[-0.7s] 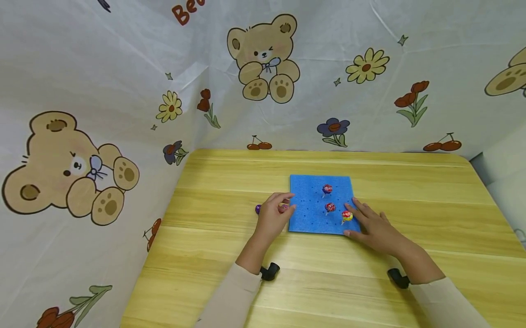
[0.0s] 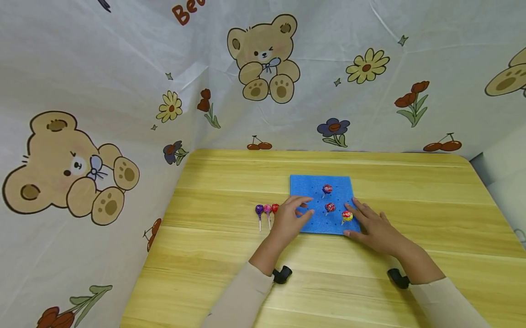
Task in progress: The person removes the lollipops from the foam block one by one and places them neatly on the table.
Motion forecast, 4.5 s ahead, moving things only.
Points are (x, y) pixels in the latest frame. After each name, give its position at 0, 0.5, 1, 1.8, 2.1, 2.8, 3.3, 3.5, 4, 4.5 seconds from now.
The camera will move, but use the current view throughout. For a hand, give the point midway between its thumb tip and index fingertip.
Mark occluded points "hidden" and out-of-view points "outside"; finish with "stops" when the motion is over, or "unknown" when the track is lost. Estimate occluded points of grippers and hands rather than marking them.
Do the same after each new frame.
purple lollipop with red label: (330, 209) (330, 209) (330, 209) (330, 208) (330, 207) (330, 206) (318, 205) (312, 204) (298, 201) (282, 202)
left hand: (317, 206) (326, 207) (334, 207) (338, 208) (338, 207) (338, 206) (326, 204) (321, 203) (306, 200) (290, 201)

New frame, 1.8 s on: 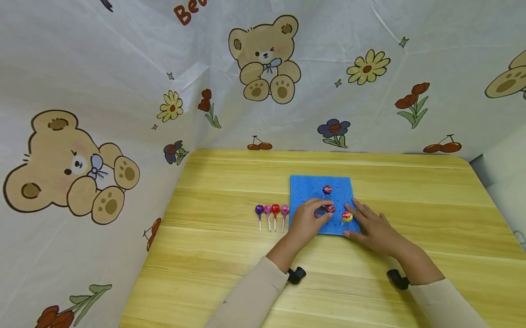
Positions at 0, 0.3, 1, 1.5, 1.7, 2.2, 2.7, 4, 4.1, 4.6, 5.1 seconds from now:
purple lollipop with red label: (330, 209) (330, 208) (330, 207) (318, 205) (312, 205) (298, 201) (282, 202) (255, 205) (255, 206) (251, 208) (249, 210)
left hand: (338, 209) (338, 208) (338, 207) (326, 205) (321, 204) (306, 200) (290, 201) (262, 202) (261, 202) (258, 204) (255, 206)

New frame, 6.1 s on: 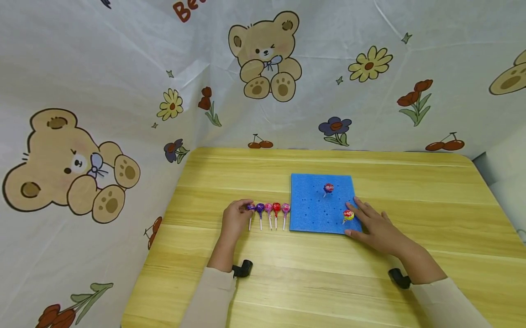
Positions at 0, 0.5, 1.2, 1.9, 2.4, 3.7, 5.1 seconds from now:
left hand: (256, 207) (254, 205) (254, 201) (259, 198) (267, 197) (305, 204) (342, 213)

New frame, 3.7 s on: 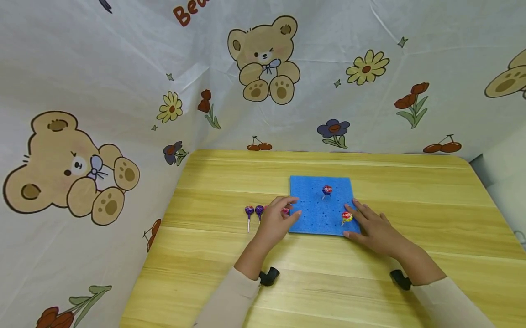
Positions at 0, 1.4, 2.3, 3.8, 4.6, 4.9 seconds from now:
yellow lollipop: (347, 218) (347, 218) (347, 218) (348, 214) (333, 210) (326, 208)
left hand: (304, 206) (341, 215) (355, 216) (357, 214) (343, 210) (336, 206)

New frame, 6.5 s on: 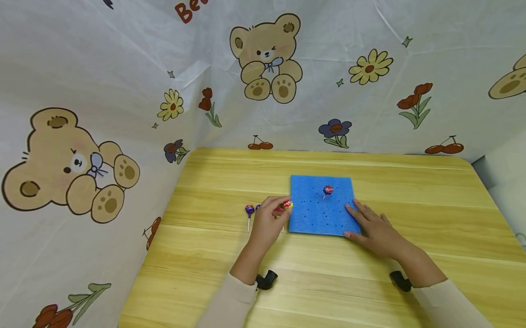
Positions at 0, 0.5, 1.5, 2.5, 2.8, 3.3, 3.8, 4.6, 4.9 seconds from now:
yellow lollipop: (288, 205) (271, 205) (248, 202) (238, 212) stops
left hand: (295, 205) (278, 204) (254, 202) (245, 208) (246, 209) (247, 208) (246, 208) (244, 199) (246, 195)

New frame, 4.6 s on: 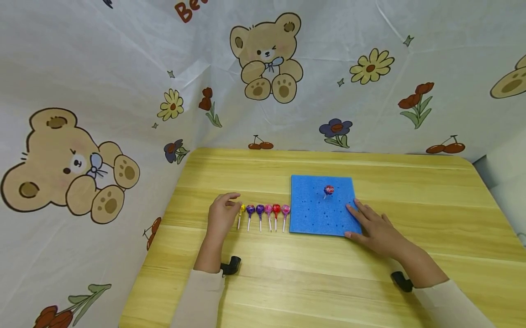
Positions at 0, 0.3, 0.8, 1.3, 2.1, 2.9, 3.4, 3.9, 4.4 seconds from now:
left hand: (244, 199) (246, 196) (258, 194) (275, 195) (306, 200) (320, 197) (328, 192) (333, 190) (336, 191)

